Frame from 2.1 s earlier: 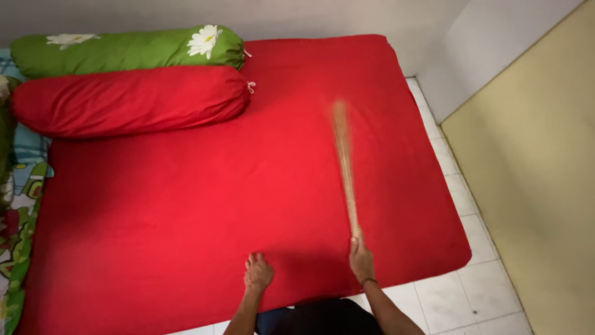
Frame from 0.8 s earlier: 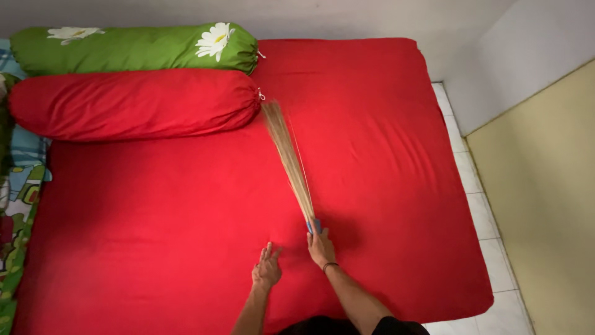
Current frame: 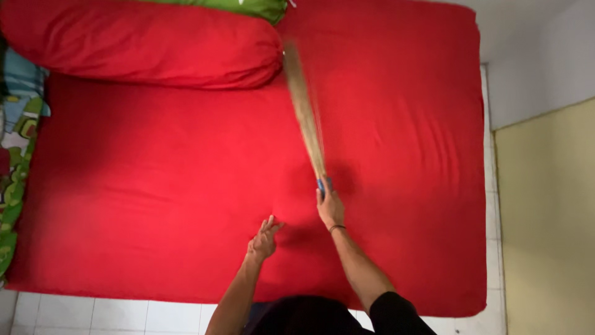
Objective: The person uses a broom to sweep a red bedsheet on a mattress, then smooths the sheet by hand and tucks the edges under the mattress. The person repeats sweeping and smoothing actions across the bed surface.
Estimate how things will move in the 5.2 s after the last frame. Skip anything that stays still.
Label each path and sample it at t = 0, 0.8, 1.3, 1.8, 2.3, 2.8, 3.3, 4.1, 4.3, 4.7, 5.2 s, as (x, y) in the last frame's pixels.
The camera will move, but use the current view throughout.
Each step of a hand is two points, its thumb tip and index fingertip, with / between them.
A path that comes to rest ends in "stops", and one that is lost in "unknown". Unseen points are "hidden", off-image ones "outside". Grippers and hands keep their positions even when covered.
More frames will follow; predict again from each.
stick broom with blue handle: (309, 128) (364, 103) (358, 95) (434, 100) (332, 73) (462, 132) (310, 128) (452, 198) (458, 190) (299, 201) (414, 257)
left hand: (271, 233)/(283, 217) (282, 236)/(280, 214) (288, 246)/(276, 216) (289, 245)/(279, 216) (289, 246)/(277, 215) (290, 244)/(280, 213) (286, 239)/(280, 213) (286, 252)/(279, 224) (286, 257)/(281, 229) (284, 275)/(275, 246) (269, 298)/(267, 270)
right hand: (319, 190)/(325, 176) (352, 170)/(364, 158) (357, 147)/(366, 138) (395, 148)/(408, 144) (339, 128)/(346, 119) (423, 172)/(439, 169) (328, 195)/(335, 182) (421, 235)/(437, 231) (416, 227)/(425, 226) (325, 267)/(330, 249) (389, 318)/(402, 311)

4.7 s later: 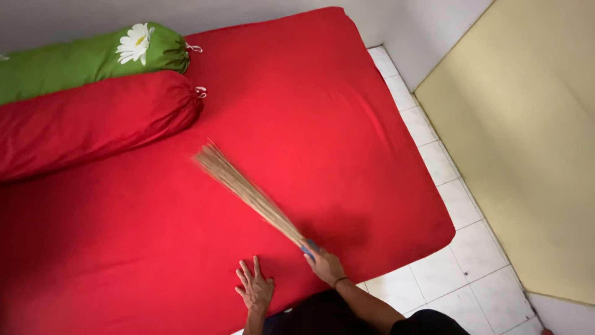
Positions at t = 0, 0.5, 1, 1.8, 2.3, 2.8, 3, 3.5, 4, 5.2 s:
stick broom with blue handle: (259, 204) (377, 214) (283, 228) (403, 261) (379, 245) (298, 286) (340, 275) (330, 241) (159, 317) outside
left hand: (272, 278)/(254, 255) (265, 306)/(255, 280) outside/(263, 306) (267, 328)/(254, 301) outside/(261, 322) outside outside/(227, 330) outside outside outside
right hand: (305, 254)/(303, 237) (376, 277)/(387, 267) (304, 301)/(319, 282) (395, 329)/outside (365, 327)/(376, 325) outside outside (320, 301)/(334, 295) outside outside

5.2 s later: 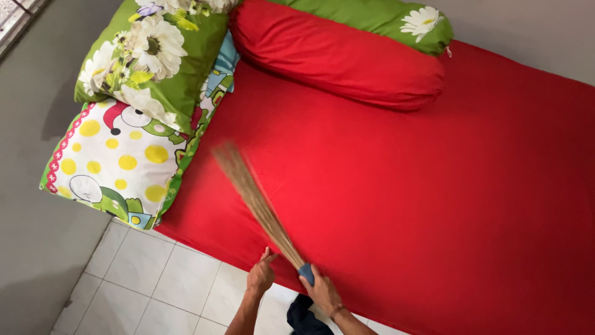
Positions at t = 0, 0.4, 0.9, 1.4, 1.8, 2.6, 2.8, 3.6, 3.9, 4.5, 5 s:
stick broom with blue handle: (267, 217) (303, 174) (211, 237) (240, 261) (179, 287) (249, 317) outside (274, 300) outside (248, 212) (377, 272)
left hand: (268, 265)/(278, 250) (247, 272)/(249, 247) (207, 267)/(198, 250) (185, 276)/(181, 261) (183, 294)/(171, 278) outside/(221, 331) outside outside (218, 318)/(219, 299) (227, 266)/(240, 244) (231, 259)/(243, 245)
right hand: (302, 277)/(314, 264) (311, 230)/(321, 227) (234, 306)/(251, 290) outside outside outside outside outside outside (248, 285)/(263, 287) (330, 325)/outside

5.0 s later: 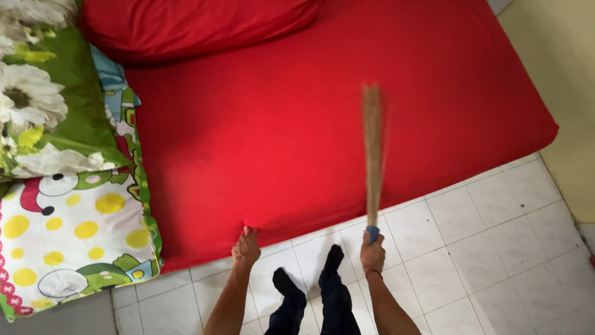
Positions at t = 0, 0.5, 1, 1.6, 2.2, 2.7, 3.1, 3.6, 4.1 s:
stick broom with blue handle: (373, 168) (264, 161) (352, 146) (307, 132) (394, 127) (439, 112) (325, 128) (457, 126) (413, 106)
left hand: (253, 242)/(255, 225) (249, 241)/(252, 217) (257, 228)/(250, 214) (289, 205)/(279, 179) (290, 205)/(278, 182) (296, 184)/(285, 164) (329, 177)/(316, 151) (329, 173)/(313, 149) (327, 174)/(311, 149)
right hand: (364, 230)/(374, 235) (293, 217)/(305, 210) (364, 201)/(376, 201) (336, 187)/(346, 184) (404, 176)/(416, 181) (419, 166)/(428, 175) (355, 178)/(364, 178) (441, 172)/(452, 181) (415, 158)/(422, 164)

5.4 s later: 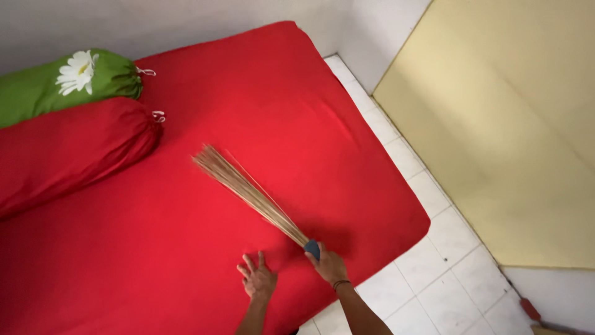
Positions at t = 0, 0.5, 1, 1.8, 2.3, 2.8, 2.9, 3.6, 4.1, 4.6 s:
stick broom with blue handle: (263, 205) (350, 163) (373, 152) (355, 137) (301, 136) (272, 130) (293, 118) (197, 119) (295, 85) (274, 109)
left hand: (274, 272)/(259, 251) (268, 278)/(256, 256) (276, 271)/(263, 246) (273, 257)/(258, 247) (290, 242)/(276, 240) (259, 234)/(257, 236) (253, 228)/(249, 226) (256, 226)/(229, 200) (258, 227)/(229, 203) (260, 231)/(232, 206)
right hand: (307, 251)/(321, 241) (360, 210)/(372, 215) (369, 194)/(377, 203) (368, 178)/(381, 183) (324, 186)/(334, 185) (295, 168)/(308, 168) (306, 157)/(320, 160) (223, 156)/(234, 158) (296, 121)/(302, 134) (290, 152)/(299, 159)

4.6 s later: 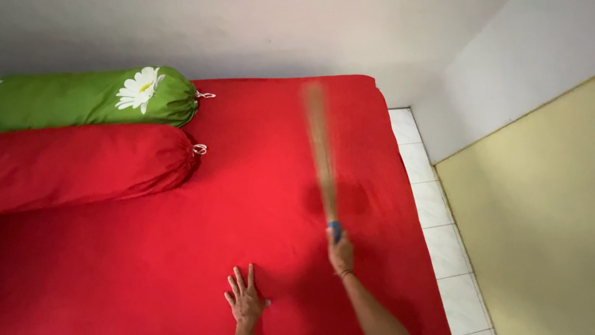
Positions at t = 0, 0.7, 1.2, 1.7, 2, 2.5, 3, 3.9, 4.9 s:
stick broom with blue handle: (325, 170) (406, 245) (278, 282) (377, 334) outside outside outside outside outside
left hand: (270, 304)/(248, 265) (271, 328)/(252, 300) outside outside outside outside outside outside outside
right hand: (329, 227)/(336, 233) (397, 295)/(408, 305) outside outside outside outside outside outside outside

